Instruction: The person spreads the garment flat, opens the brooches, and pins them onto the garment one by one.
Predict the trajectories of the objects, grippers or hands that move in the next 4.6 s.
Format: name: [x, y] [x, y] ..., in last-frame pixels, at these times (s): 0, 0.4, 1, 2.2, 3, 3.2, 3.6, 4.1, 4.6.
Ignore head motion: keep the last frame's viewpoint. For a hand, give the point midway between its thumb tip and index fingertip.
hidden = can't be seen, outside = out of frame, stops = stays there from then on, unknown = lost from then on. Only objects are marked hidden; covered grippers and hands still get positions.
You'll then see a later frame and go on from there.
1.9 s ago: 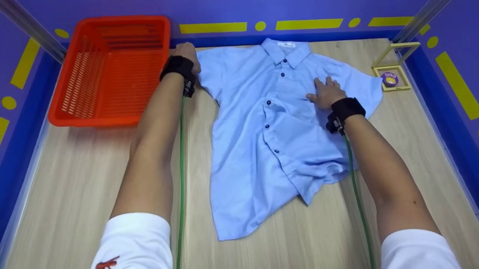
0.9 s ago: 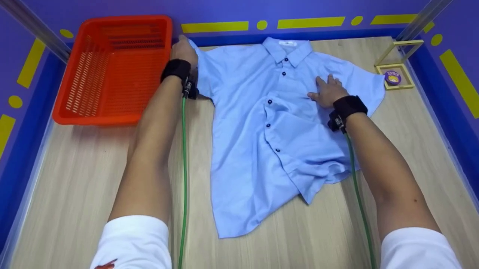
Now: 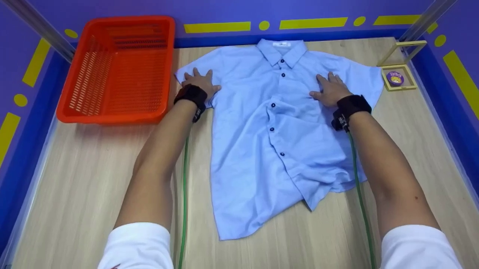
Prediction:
light blue short-sleeved shirt: [278, 130] [276, 131] [275, 132] [277, 135] [283, 141] stops
left hand: [218, 81] [209, 83] [216, 82] [309, 87] unknown
right hand: [316, 86] [316, 78] [339, 79] [334, 150] [342, 174] [342, 179] [342, 182] [338, 164] [339, 176]

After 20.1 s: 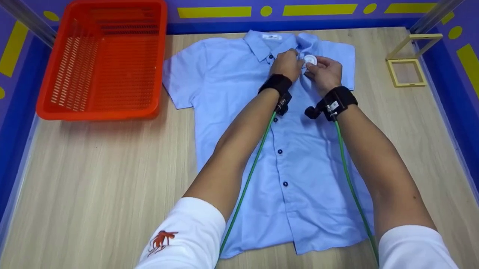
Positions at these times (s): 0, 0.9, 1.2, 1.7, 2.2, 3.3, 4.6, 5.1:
left hand: [304, 62] [304, 67] [303, 67] [305, 64] [302, 61] [247, 57] [215, 66] [218, 77]
right hand: [311, 65] [311, 64] [310, 66] [310, 66] [309, 65] [311, 70] [339, 69] [334, 79]

